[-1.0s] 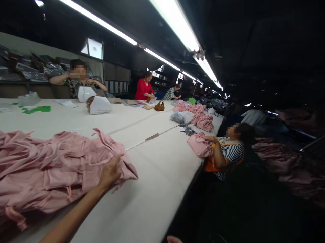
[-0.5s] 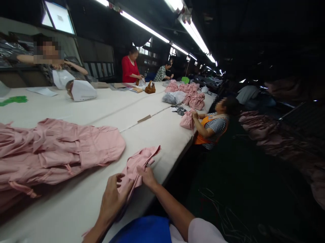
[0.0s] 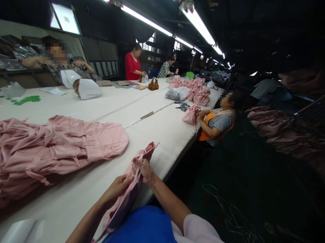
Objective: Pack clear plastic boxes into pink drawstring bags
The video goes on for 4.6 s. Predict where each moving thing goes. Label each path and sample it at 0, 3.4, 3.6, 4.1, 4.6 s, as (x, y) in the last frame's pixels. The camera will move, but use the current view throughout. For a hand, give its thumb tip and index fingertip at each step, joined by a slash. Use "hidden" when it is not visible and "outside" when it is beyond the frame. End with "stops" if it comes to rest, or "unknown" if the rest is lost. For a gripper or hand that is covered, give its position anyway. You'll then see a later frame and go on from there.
pink drawstring bag: (129, 186) (60, 193) stops
roll of printed plastic bags: (20, 232) hidden outside outside outside
right hand: (133, 158)/(139, 166) (77, 199)/(89, 199) (84, 194)/(70, 211) (72, 206)/(72, 214) (108, 171)/(111, 172)

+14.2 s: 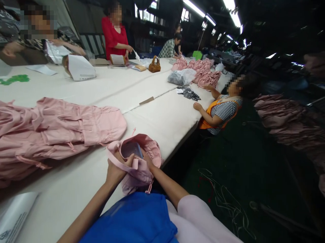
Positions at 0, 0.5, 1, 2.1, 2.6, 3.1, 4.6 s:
pink drawstring bag: (136, 162) (134, 169) (126, 166) (121, 169) (121, 172) (131, 162) (127, 162)
left hand: (129, 155)/(124, 149) (124, 155)/(125, 156) (108, 161)/(106, 163) (121, 174)/(121, 163) unknown

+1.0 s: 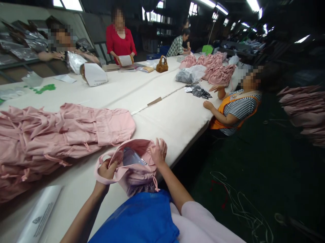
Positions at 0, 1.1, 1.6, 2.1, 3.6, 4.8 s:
pink drawstring bag: (133, 167) (128, 170) (127, 173) (137, 164) stops
clear plastic box: (134, 159) (132, 162) (130, 165) (139, 158) (135, 157) (136, 160)
left hand: (116, 162)/(115, 163) (129, 174)/(129, 163) unknown
right hand: (148, 149)/(153, 141) (152, 144)/(148, 145) (151, 147)/(147, 148) (159, 147)/(156, 147) (115, 178)/(117, 164) (150, 149)/(153, 154)

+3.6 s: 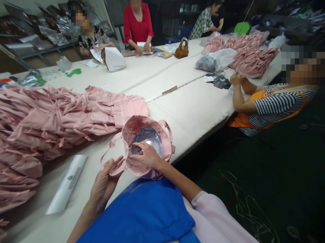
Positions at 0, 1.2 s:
left hand: (113, 157)/(116, 159) (136, 143)/(135, 142)
right hand: (130, 156)/(132, 145) (163, 136)/(165, 141)

